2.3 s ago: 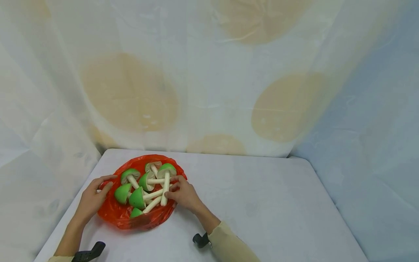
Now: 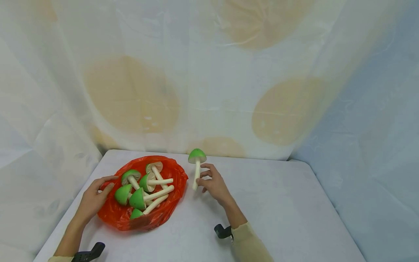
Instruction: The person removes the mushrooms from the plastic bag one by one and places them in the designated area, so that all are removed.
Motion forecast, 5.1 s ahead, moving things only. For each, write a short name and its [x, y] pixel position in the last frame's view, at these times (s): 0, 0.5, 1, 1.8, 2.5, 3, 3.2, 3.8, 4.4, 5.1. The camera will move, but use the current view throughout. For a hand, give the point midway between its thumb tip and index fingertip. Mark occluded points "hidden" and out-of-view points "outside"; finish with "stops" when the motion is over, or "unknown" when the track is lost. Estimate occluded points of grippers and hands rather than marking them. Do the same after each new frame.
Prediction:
green-capped toy mushroom: [197, 166] [201, 170] [201, 172] [197, 176] [197, 176] [199, 175] stops
right hand: [199, 172] [203, 175] [203, 175] [202, 178] [201, 181] [202, 180] [203, 180] [203, 178] [191, 175] [175, 184]

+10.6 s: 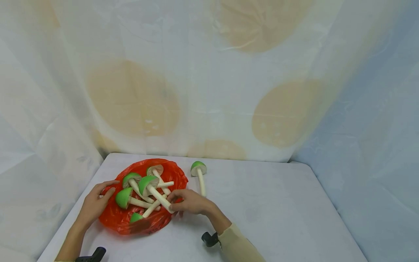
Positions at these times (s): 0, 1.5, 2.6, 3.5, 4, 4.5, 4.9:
green-capped toy mushroom: [155, 193] [196, 170] [214, 171] [214, 175] stops
right hand: [170, 206] [199, 186] [216, 183] [217, 185] [217, 184] [217, 183] [212, 181]

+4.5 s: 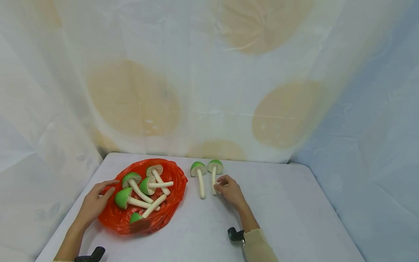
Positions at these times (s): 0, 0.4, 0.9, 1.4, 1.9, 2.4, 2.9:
right hand: [217, 183] [211, 181] [196, 182] [180, 187] [174, 183] [173, 183] [170, 185]

